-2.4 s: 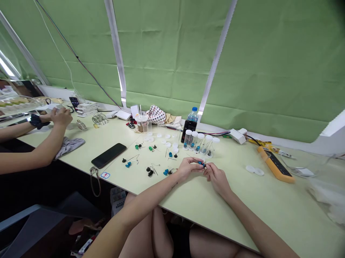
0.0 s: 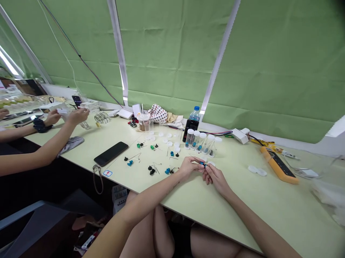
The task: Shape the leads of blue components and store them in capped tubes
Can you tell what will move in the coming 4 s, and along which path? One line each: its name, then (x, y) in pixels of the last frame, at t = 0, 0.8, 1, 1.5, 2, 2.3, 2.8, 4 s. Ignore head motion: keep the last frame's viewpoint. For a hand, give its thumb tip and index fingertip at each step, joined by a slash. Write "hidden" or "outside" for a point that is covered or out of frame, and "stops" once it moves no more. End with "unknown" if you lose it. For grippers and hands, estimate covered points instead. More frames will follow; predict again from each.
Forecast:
blue component with metal leads: (203, 163) (204, 163) (204, 164) (203, 160) (205, 169) (207, 168) (207, 167) (200, 176)
left hand: (205, 167)/(205, 163) (206, 166)/(204, 165) (207, 168)/(205, 165) (203, 162)/(206, 160) (208, 174)/(208, 168) (208, 174)/(209, 167) (207, 169)/(205, 164) (205, 158)/(205, 151)
right hand: (207, 167)/(204, 171) (209, 167)/(205, 172) (209, 167)/(205, 173) (213, 166)/(209, 169) (208, 169)/(207, 168) (211, 166)/(210, 165) (210, 167)/(207, 166) (199, 177)/(200, 177)

